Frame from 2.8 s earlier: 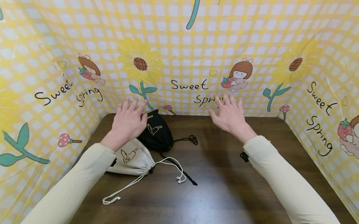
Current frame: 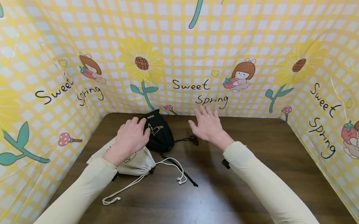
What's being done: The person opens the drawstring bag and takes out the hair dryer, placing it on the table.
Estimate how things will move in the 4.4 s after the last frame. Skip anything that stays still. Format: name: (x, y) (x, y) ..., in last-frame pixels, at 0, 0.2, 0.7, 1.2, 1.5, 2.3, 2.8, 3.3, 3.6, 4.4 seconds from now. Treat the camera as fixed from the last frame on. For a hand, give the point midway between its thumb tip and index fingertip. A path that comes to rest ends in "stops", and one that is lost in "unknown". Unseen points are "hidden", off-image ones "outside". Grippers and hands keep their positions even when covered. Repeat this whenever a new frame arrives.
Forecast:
left hand: (141, 123) (143, 125) (147, 131) (152, 136) (154, 138) (156, 144) (157, 146) (159, 147) stops
right hand: (185, 114) (184, 115) (181, 120) (177, 123) (175, 126) (170, 133) (168, 136) (167, 139) (167, 141) (169, 144)

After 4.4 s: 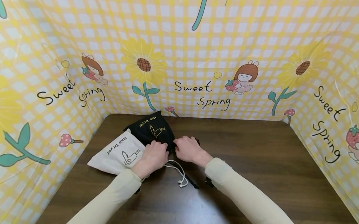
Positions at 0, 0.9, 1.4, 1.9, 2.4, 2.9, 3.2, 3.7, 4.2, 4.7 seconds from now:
black drawstring hair dryer bag: (155, 131) (158, 132) (160, 133) (162, 133) (162, 134) (162, 133) (163, 133) (163, 133) (165, 135) (166, 136)
left hand: (161, 150) (165, 152) (167, 153) (169, 153) (168, 153) (168, 153) (169, 153) (170, 154) (171, 155) (173, 157)
right hand: (170, 146) (174, 148) (176, 148) (178, 149) (178, 145) (178, 144) (178, 145) (179, 146) (180, 147) (182, 148)

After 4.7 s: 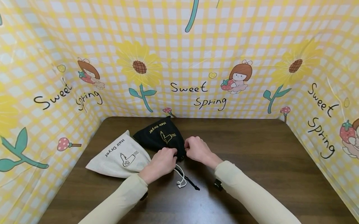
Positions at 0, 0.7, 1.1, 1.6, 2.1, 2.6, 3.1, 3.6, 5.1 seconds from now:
black drawstring hair dryer bag: (163, 136) (165, 138) (166, 138) (166, 139) (166, 140) (166, 139) (166, 139) (166, 140) (169, 141)
right hand: (180, 148) (182, 150) (183, 151) (183, 151) (182, 150) (183, 153) (184, 154) stops

